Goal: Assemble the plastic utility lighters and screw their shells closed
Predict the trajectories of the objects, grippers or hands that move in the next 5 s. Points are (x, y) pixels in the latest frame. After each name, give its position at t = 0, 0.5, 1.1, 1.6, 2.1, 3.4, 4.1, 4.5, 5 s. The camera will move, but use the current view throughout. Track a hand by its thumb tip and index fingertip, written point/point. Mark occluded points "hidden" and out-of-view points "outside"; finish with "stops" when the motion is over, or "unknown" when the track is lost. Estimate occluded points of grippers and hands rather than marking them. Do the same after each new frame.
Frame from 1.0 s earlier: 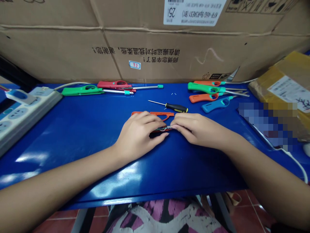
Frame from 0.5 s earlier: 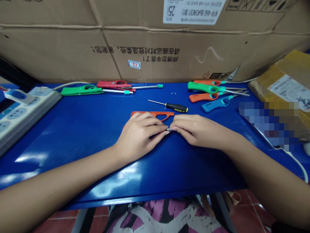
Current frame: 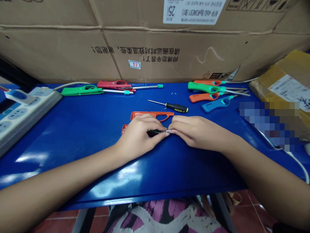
open orange utility lighter with teal trigger and metal nozzle: (160, 132) (160, 132) (160, 131) (160, 130) (159, 125) (163, 135) stops
left hand: (169, 134)/(169, 133) (169, 134)/(169, 134) (171, 133)/(171, 132) (171, 131)/(171, 130) (169, 127)/(169, 125) (173, 136)/(175, 136) (171, 136)/(173, 135) (171, 136)/(176, 137) (174, 135)/(177, 136)
right hand: (173, 132)/(172, 133) (174, 130)/(172, 135) (175, 130)/(173, 135) (175, 128)/(173, 130) (174, 125)/(171, 126) (178, 135)/(177, 139) (178, 135)/(181, 139) (178, 134)/(180, 138) (180, 133)/(182, 137)

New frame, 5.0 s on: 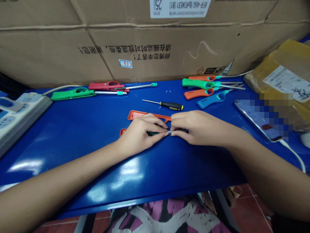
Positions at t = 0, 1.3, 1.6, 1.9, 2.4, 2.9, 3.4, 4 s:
right hand: (175, 132)/(178, 136) (179, 130)/(183, 137) (181, 131)/(185, 138) (176, 132)/(177, 132) (178, 128)/(179, 134) (175, 129)/(176, 132) (178, 129)/(177, 132) (176, 130)/(175, 133)

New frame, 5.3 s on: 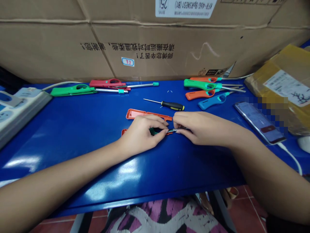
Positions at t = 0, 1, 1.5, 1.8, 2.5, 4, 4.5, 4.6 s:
right hand: (180, 130)/(180, 132) (176, 129)/(175, 133) (174, 132)/(174, 133) (173, 129)/(175, 132) (174, 128)/(173, 132) (176, 129)/(175, 131) stops

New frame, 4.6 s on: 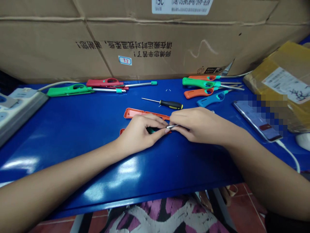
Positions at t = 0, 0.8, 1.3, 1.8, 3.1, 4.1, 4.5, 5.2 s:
left hand: (170, 131)/(173, 131) (170, 131)/(171, 130) (170, 129)/(170, 132) (168, 124)/(170, 131) (171, 133)/(172, 137) (169, 135)/(173, 137) (168, 133)/(173, 128) (145, 140)/(152, 135)
right hand: (175, 127)/(175, 130) (172, 128)/(175, 131) (172, 129)/(173, 131) (171, 129)/(171, 131) (179, 132)/(180, 135) (176, 132)/(180, 135) (174, 130)/(176, 134) (165, 133)/(165, 133)

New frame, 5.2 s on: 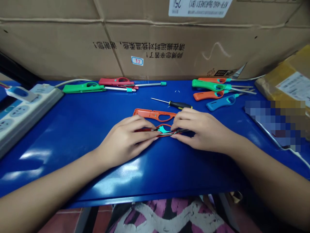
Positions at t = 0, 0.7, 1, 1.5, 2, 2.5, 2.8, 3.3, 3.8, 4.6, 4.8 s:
right hand: (175, 134)/(175, 133) (172, 131)/(170, 132) (169, 134)/(169, 132) (173, 132)/(168, 134) (175, 129)/(171, 130) (172, 131)/(170, 131) (171, 130)/(171, 133) (172, 131)/(171, 134) (169, 131)/(170, 136) (173, 124)/(174, 129) (172, 128)/(171, 131)

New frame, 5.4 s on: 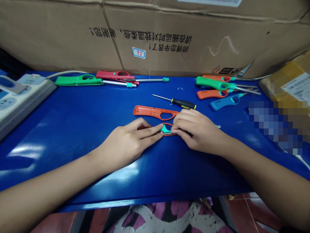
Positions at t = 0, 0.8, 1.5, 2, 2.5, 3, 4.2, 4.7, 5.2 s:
left hand: (153, 141)/(164, 134) (156, 137)/(160, 133) (152, 137)/(161, 131) (161, 138)/(162, 136) (159, 136)/(162, 135) (158, 136)/(161, 135) (157, 139)/(166, 133) (152, 142)/(165, 134) (151, 144)/(163, 138)

